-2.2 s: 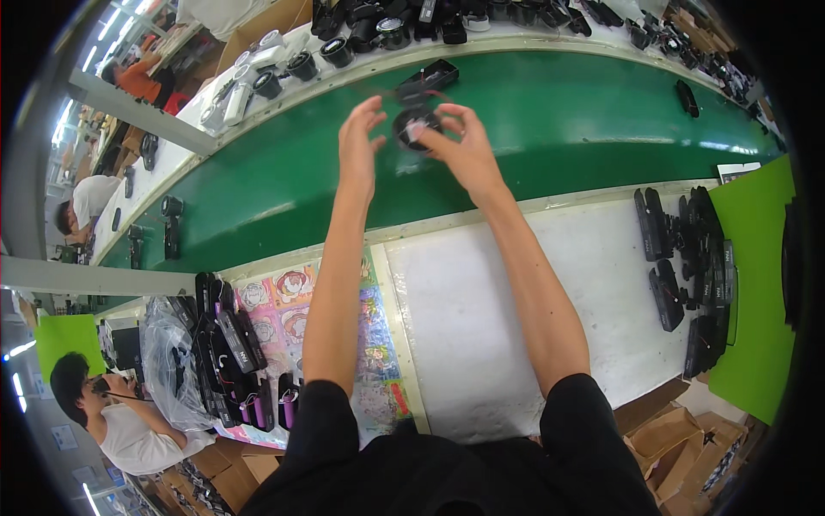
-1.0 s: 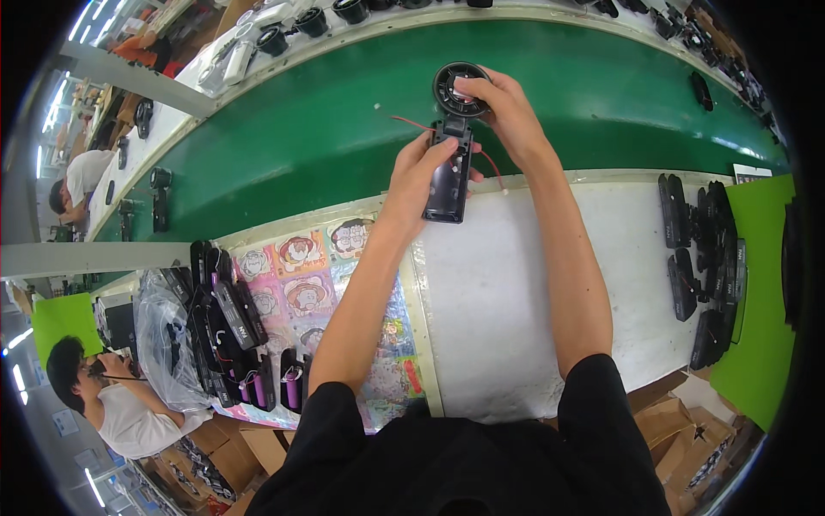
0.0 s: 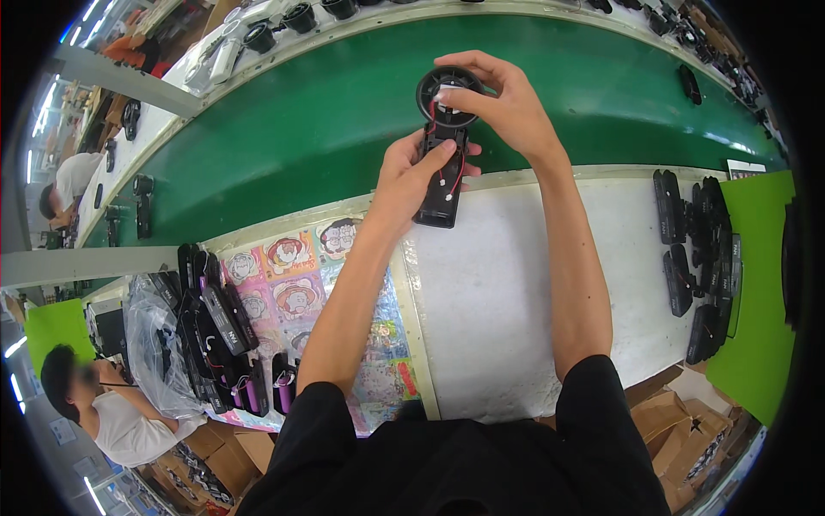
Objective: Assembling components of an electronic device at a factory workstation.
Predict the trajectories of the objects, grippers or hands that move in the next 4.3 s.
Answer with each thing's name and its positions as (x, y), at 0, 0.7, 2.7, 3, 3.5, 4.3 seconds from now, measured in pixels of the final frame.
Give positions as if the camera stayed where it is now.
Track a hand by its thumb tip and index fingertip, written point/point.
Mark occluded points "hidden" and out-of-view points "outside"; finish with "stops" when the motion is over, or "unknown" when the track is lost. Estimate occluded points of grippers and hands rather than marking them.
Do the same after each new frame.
round black fan head with wires: (447, 95) (482, 41) (454, 25) stops
black fan handle casing: (441, 188) (472, 115) (467, 85) stops
small black plastic hinge bracket: hidden hidden hidden (153, 342) (176, 275) (506, 28)
left hand: (453, 137)/(461, 136) (471, 83)/(476, 86) (172, 341)/(164, 338) (141, 335)/(146, 333) (102, 274)/(120, 294) (333, 40)/(347, 72)
right hand: (447, 93)/(439, 70) (572, 49)/(553, 45) (581, 54)/(572, 48) (577, 53)/(568, 46) (327, 156)/(309, 128) (510, 26)/(497, 3)

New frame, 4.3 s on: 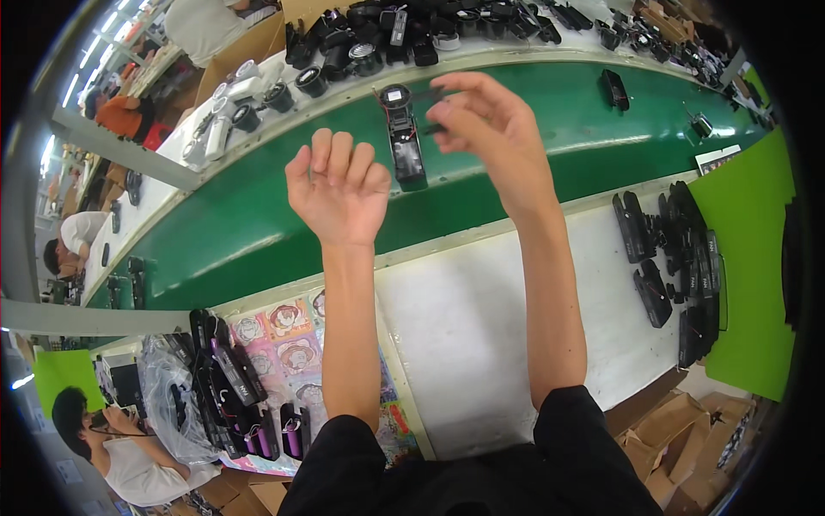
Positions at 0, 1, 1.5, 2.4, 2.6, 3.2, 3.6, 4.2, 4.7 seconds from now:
small black plastic hinge bracket: (440, 114) (433, 149) (419, 151) (419, 171) (414, 175) (418, 161) (418, 156) (403, 161) (416, 151)
left hand: (303, 146)/(318, 171) (439, 170)/(435, 169) (406, 160)/(411, 163) (416, 172)/(417, 167) (420, 182)/(403, 167) (411, 164)/(414, 161) (409, 160)/(411, 153) (392, 160)/(398, 159) (414, 165)/(411, 157)
right hand: (441, 113)/(431, 88) (441, 139)/(440, 140) (436, 140)/(431, 152) (429, 157)/(415, 157) (445, 152)/(441, 144) (431, 162)/(424, 141) (425, 163)/(422, 153) (420, 167)/(419, 161) (430, 147)/(429, 142)

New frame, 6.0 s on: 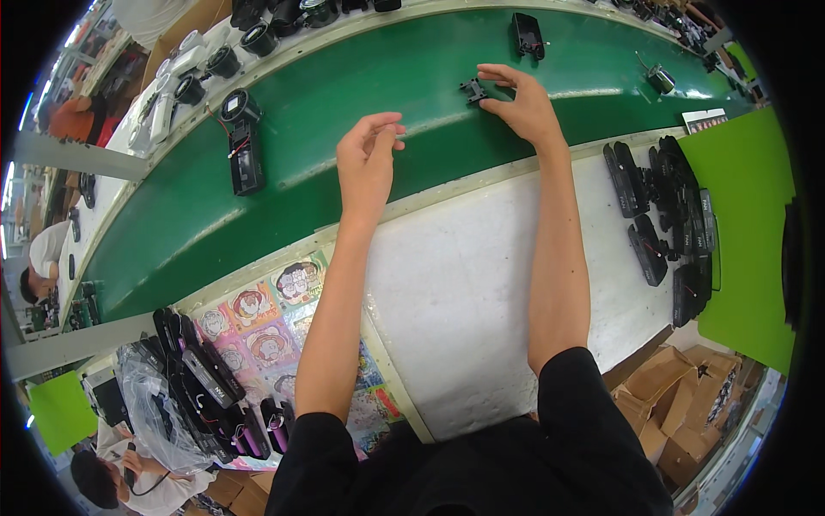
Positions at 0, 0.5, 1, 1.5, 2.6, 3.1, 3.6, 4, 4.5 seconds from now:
small black plastic hinge bracket: (473, 92) (462, 90) (395, 111) hidden hidden hidden (464, 114) (444, 111) (426, 119)
round black fan head with wires: (660, 80) (660, 80) (660, 80) (660, 80) (336, 115) (363, 118) (387, 138) (388, 153) (412, 163)
left hand: (390, 126)/(401, 118) (390, 127)/(401, 118) (383, 123)/(383, 112) (380, 120)/(393, 130) (346, 103)/(378, 97) (366, 115)/(383, 100) (399, 129)/(403, 107) (376, 108)/(405, 113) (375, 107)/(416, 124)
right hand: (487, 101)/(482, 66) (460, 98)/(467, 66) (401, 94)/(396, 75) (598, 13)/(599, 25) (386, 153)/(386, 102) (403, 133)/(409, 104) (469, 101)/(462, 83) (456, 110)/(450, 87) (440, 130)/(418, 102)

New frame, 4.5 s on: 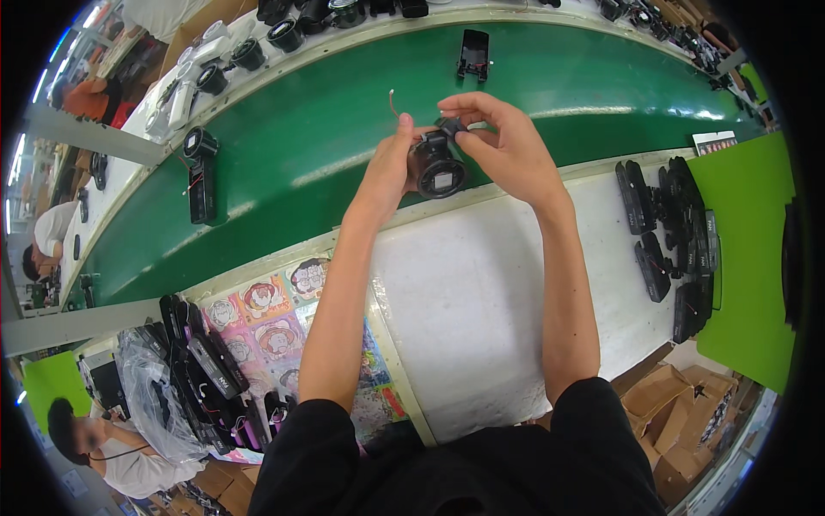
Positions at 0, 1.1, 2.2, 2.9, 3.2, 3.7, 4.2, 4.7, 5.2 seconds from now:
small black plastic hinge bracket: (450, 128) (437, 124) (513, 40) (441, 141) (427, 169) (434, 172) (432, 173) hidden hidden
round black fan head with wires: (437, 169) (452, 172) (534, 72) (449, 98) (429, 122) (439, 127) (436, 130) (448, 130) (403, 118)
black fan handle casing: (474, 54) (474, 54) (426, 59) (421, 218) (431, 228) (436, 230) (436, 230) (437, 227) (428, 227)
left hand: (400, 112)/(437, 131) (427, 127)/(451, 131) (433, 72)/(399, 56) (414, 173)/(439, 158) (446, 183)/(446, 170) (441, 176)/(448, 167) (440, 179)/(443, 168) (442, 179)/(445, 172) (420, 166)/(429, 158)
right hand: (463, 139)/(443, 110) (449, 121)/(436, 112) (555, 70)/(540, 69) (456, 86)/(442, 88) (429, 116)/(425, 112) (432, 131)/(432, 109) (431, 136)/(431, 108) (415, 147)/(412, 134) (414, 222)/(395, 186)

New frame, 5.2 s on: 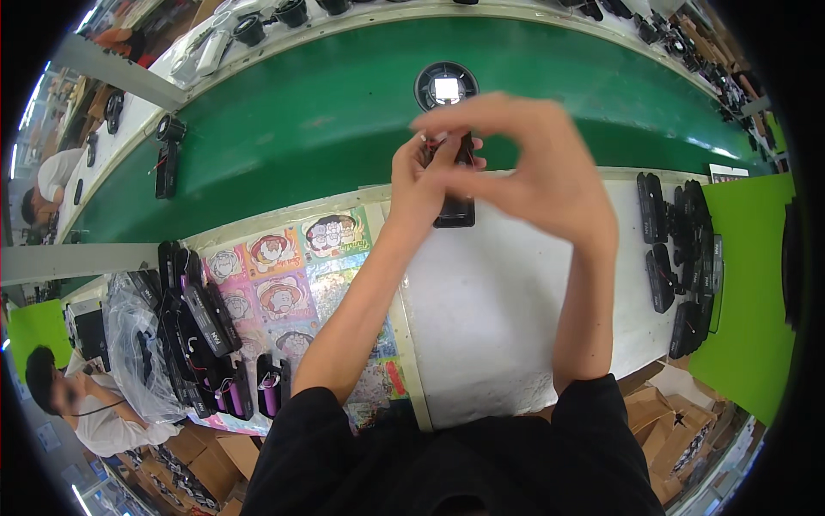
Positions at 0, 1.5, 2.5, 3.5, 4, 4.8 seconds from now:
round black fan head with wires: (446, 90) (431, 91) (462, 48) (466, 33) stops
black fan handle casing: (455, 201) (449, 211) (475, 115) (485, 90) stops
left hand: (458, 138)/(466, 133) (454, 136)/(450, 130) (432, 130)/(429, 118) (130, 209)/(142, 206) (158, 331)/(149, 325) (125, 341)/(129, 347)
right hand: (455, 185)/(442, 145) (426, 146)/(434, 136) (483, 142)/(482, 147) (574, 79)/(574, 76) (549, 71)/(547, 68) (511, 68)/(510, 64)

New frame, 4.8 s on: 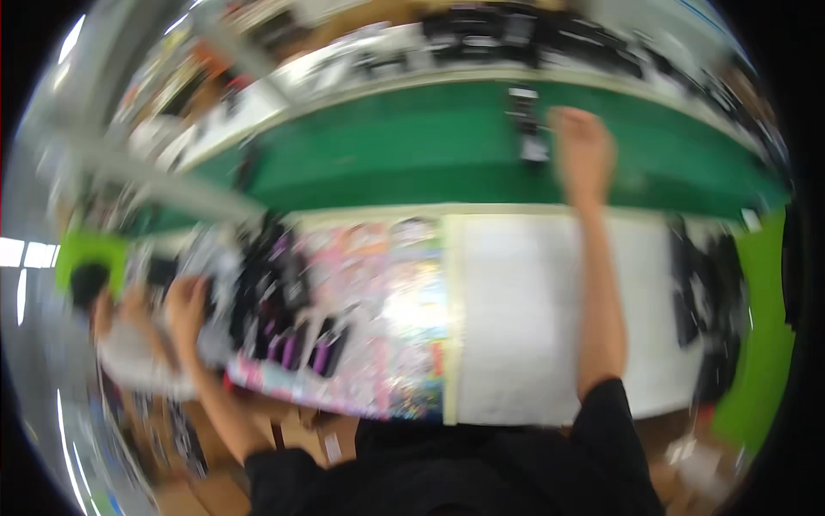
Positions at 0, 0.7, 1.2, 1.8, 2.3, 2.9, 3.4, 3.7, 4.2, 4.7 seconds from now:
small black plastic hinge bracket: hidden (502, 143) (498, 160) (509, 156) (555, 151) hidden hidden hidden hidden hidden
round black fan head with wires: (756, 200) (756, 200) (756, 200) (756, 200) (756, 200) (740, 204) (751, 218) (751, 219) (661, 121) (513, 158)
left hand: (202, 274)/(202, 283) (506, 154)/(505, 139) (495, 165)/(495, 156) (497, 161)/(498, 155) (500, 164)/(505, 163) (518, 175)/(523, 174) (517, 180)/(521, 178) (520, 181)/(522, 178) (526, 173)/(524, 163) (533, 177)/(516, 149)
right hand: (557, 121)/(558, 119) (508, 128)/(502, 149) (503, 158)/(499, 156) (508, 154)/(508, 150) (563, 137)/(560, 129) (758, 196)/(762, 205) (754, 213)/(758, 222) (753, 215)/(757, 222) (681, 122)/(692, 145) (576, 110)/(578, 116)

